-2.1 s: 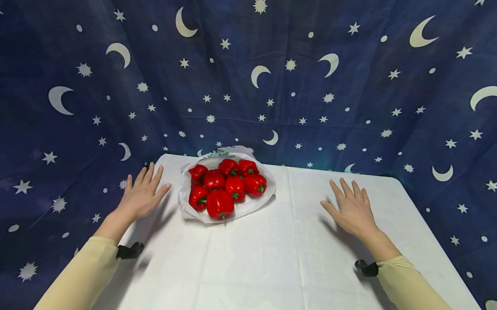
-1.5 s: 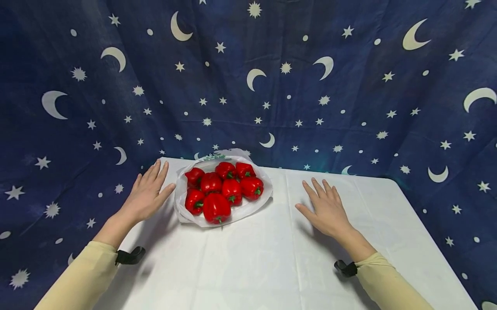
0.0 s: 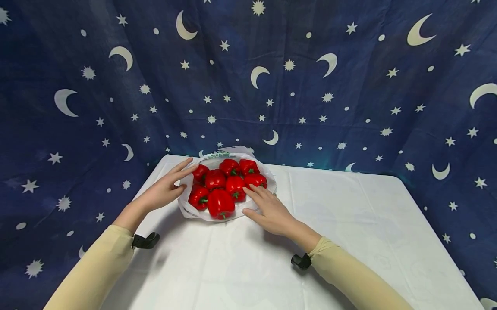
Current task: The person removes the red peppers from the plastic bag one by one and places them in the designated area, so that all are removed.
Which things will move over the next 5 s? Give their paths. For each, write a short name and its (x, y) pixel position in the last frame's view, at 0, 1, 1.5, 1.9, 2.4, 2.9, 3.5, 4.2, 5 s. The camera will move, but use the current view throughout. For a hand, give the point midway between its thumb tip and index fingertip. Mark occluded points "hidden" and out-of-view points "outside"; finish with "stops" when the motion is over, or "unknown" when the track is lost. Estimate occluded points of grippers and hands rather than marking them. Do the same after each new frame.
red bell pepper: (221, 204) (220, 204) (218, 205) (218, 206) (218, 205) (223, 203) (258, 192) (299, 184) (310, 182)
right hand: (245, 200) (225, 198) (218, 201) (218, 202) (219, 202) (223, 199) (260, 190) (305, 178) (316, 176)

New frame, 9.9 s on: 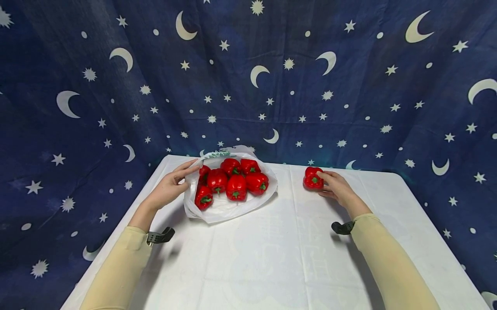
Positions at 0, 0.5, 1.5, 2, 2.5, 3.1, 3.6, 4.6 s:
right hand: (325, 173) (328, 173) (296, 159) (260, 182) (252, 184) (237, 189) stops

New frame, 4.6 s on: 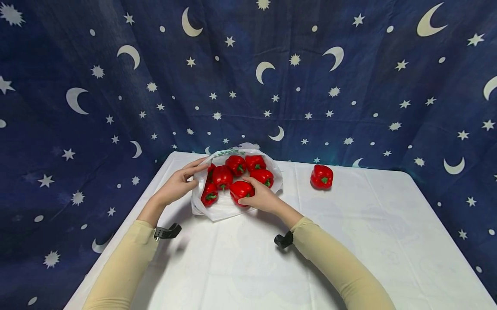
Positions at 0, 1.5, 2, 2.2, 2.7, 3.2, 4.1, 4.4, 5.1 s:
red bell pepper: (242, 193) (267, 188) (295, 182) (305, 179) (334, 170) (347, 169) (352, 177) stops
right hand: (242, 190) (272, 188) (299, 180) (309, 176) (339, 165) (353, 163) (358, 171) stops

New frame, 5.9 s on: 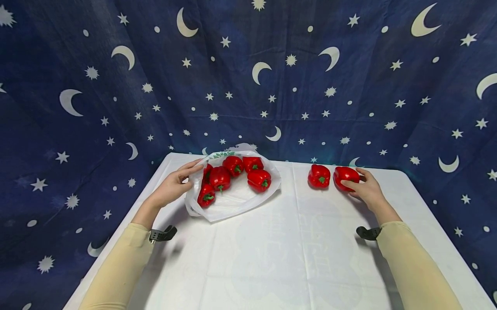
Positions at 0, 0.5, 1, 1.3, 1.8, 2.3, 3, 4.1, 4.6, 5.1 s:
right hand: (354, 174) (358, 175) (367, 174) (368, 170) (353, 166) (333, 169) (296, 182) (235, 186) (228, 179) (225, 175)

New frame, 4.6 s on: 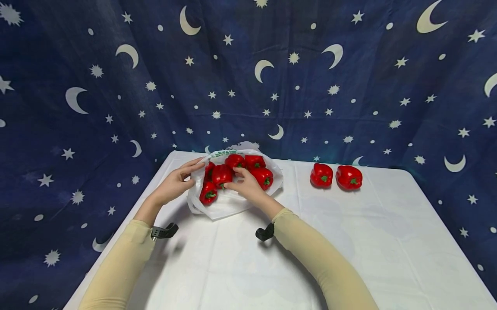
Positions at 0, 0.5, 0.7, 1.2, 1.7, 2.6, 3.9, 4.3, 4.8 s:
red bell pepper: (222, 177) (222, 176) (222, 176) (222, 176) (226, 181) (229, 189) (251, 187) (273, 188) (303, 185)
right hand: (230, 177) (227, 173) (227, 173) (227, 172) (230, 178) (229, 187) (253, 187) (277, 188) (308, 185)

